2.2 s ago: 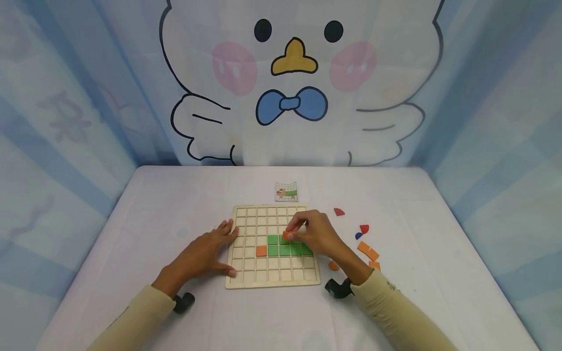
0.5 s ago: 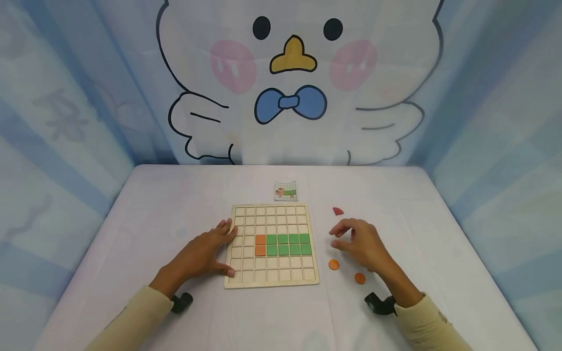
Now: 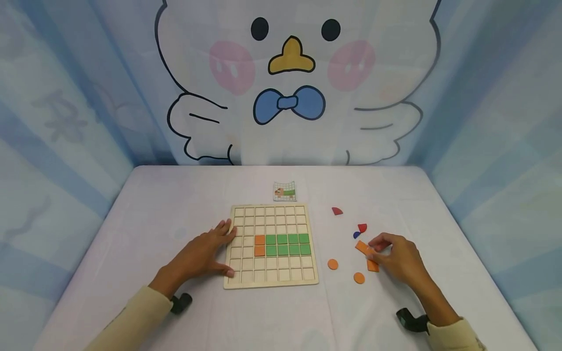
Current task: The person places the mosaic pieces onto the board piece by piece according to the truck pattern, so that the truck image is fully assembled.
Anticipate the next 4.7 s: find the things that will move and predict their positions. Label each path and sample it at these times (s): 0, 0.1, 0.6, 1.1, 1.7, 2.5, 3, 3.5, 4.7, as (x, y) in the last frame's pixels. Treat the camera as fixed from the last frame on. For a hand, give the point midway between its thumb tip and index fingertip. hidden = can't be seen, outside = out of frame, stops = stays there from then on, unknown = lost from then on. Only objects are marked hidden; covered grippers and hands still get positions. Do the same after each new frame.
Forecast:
orange square tile: (371, 253) (370, 253) (357, 248) (304, 234) (263, 229) stops
red quarter-circle tile: (337, 211) (337, 211) (337, 211) (337, 211) (337, 211) (337, 211) (337, 210) (336, 210) (291, 211)
right hand: (368, 250) (369, 251) (352, 247) (305, 232) (265, 226) (266, 226) (309, 216) (337, 209) (291, 211)

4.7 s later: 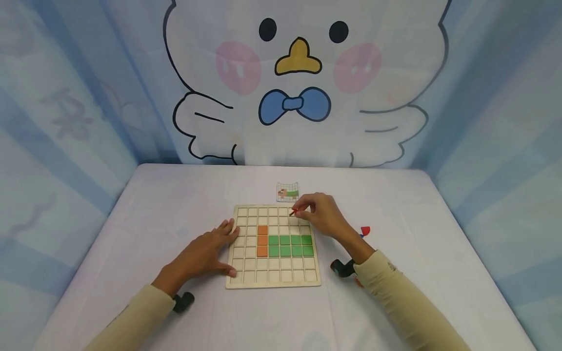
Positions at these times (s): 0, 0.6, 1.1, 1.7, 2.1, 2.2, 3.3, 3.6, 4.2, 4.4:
red quarter-circle tile: (295, 212) (262, 218) (252, 227) stops
red quarter-circle tile: (365, 230) (365, 230) (365, 230) (365, 230) (365, 230) (365, 230) (365, 230) (356, 227) (325, 215) (311, 216)
right hand: (295, 212) (263, 218) (253, 225) (254, 229) (271, 223) (285, 220) (361, 228) (354, 224) (324, 214) (310, 214)

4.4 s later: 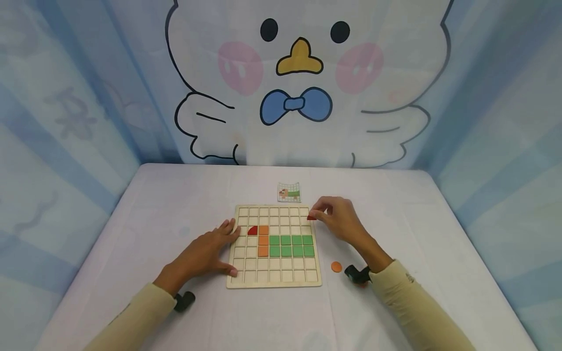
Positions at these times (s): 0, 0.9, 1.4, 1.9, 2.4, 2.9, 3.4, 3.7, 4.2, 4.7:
red quarter-circle tile: (312, 216) (247, 234) (240, 241) stops
blue semicircle tile: (360, 238) (360, 238) (360, 238) (360, 238) (360, 238) (360, 238) (360, 238) (359, 237) (351, 238) (322, 233)
right hand: (311, 214) (250, 232) (244, 237) (252, 229) (263, 224) (314, 223) (355, 234) (355, 237) (352, 239) (325, 234)

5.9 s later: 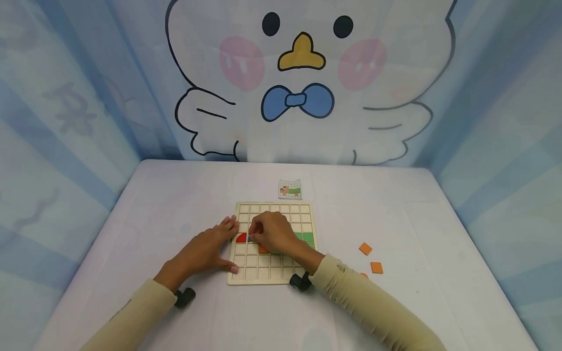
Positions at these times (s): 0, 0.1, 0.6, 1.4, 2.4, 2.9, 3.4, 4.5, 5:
orange square tile: (365, 249) (365, 249) (365, 249) (365, 249) (334, 237) (292, 233) (270, 234) (253, 247) (253, 248)
right hand: (252, 236) (252, 236) (268, 231) (359, 235) (331, 237) (293, 233) (270, 233) (257, 244) (302, 239)

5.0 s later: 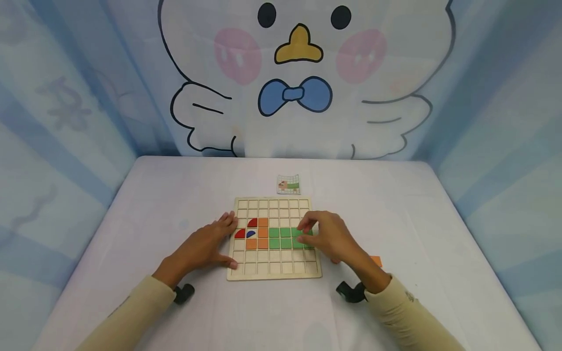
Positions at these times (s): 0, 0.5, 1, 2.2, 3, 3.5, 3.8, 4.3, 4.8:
orange square tile: (376, 261) (374, 260) (373, 260) (276, 239) (240, 244) stops
right hand: (300, 235) (359, 251) (370, 258) (276, 240) (242, 241) (241, 242) (252, 243) (306, 244) (334, 255)

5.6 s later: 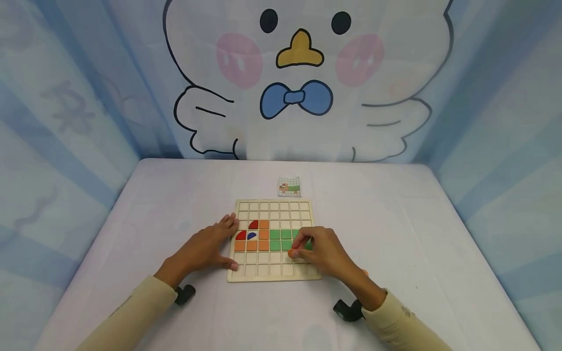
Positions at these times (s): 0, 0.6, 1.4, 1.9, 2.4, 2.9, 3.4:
orange round tile: (292, 253) (254, 253) (252, 257) stops
right hand: (294, 251) (254, 250) (263, 251) (310, 249) (350, 262) (352, 269) unknown

